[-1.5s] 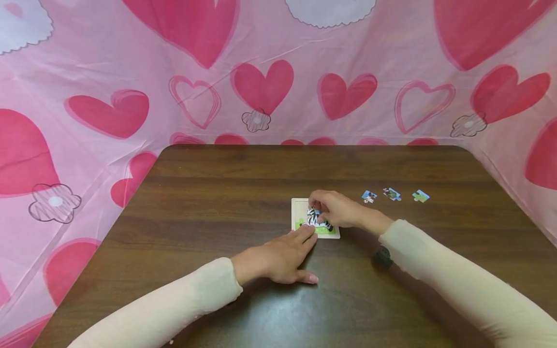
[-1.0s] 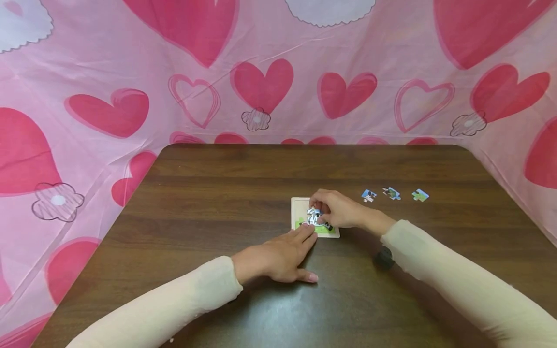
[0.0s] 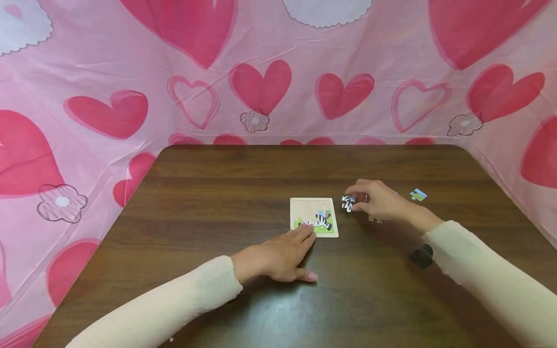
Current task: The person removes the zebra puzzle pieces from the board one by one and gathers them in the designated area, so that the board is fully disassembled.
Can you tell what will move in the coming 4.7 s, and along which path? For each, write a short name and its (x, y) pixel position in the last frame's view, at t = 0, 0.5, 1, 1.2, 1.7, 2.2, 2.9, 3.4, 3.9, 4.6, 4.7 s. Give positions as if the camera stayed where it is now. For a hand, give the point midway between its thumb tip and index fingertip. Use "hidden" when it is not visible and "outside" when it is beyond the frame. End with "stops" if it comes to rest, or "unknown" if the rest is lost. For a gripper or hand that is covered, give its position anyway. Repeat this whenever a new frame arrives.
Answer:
black-and-white striped puzzle piece: (348, 203) (372, 204) (393, 213) (400, 215) stops
right hand: (349, 204) (376, 204) (397, 212) (402, 215) (396, 207) (355, 199) (327, 210) (322, 217) (322, 218) (324, 216) (326, 214)

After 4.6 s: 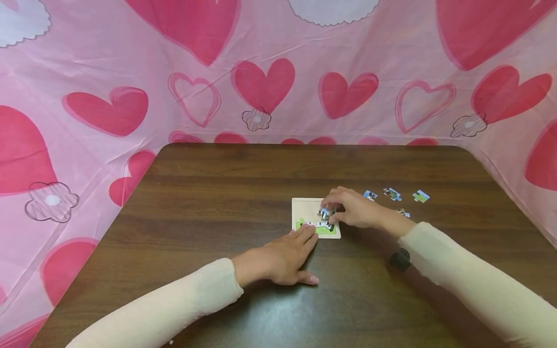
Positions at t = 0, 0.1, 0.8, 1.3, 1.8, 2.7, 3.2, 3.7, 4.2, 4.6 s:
puzzle piece with zebra rump and sky: (325, 214) (326, 211) (379, 202) (419, 204) (430, 212) stops
right hand: (326, 217) (328, 215) (381, 204) (423, 207) (432, 215) (376, 198) (341, 201) (315, 215) (306, 225) (305, 226)

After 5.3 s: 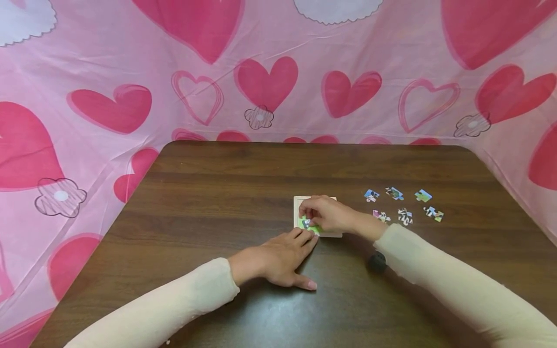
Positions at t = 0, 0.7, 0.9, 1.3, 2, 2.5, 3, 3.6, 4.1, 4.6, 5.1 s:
green corner puzzle piece with front hoof: (305, 223) (305, 223) (304, 220) (320, 215) (374, 229) (377, 231) hidden hidden hidden hidden hidden
right hand: (305, 222) (304, 219) (305, 217) (321, 213) (377, 227) (379, 226) (338, 220) (313, 230) stops

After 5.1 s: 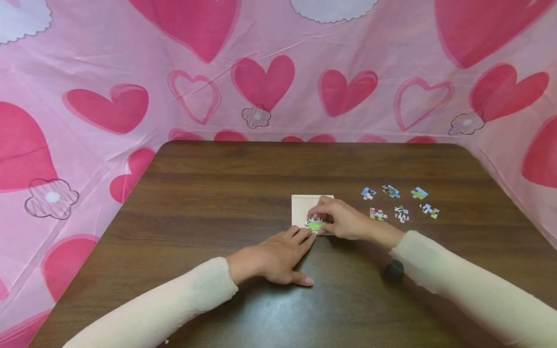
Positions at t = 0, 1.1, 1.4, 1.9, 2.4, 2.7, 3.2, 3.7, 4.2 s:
puzzle piece with zebra belly and grass: (315, 223) (385, 217) (402, 226) stops
right hand: (313, 228) (385, 219) (403, 228) (398, 224) (350, 216) (329, 224) (324, 229) stops

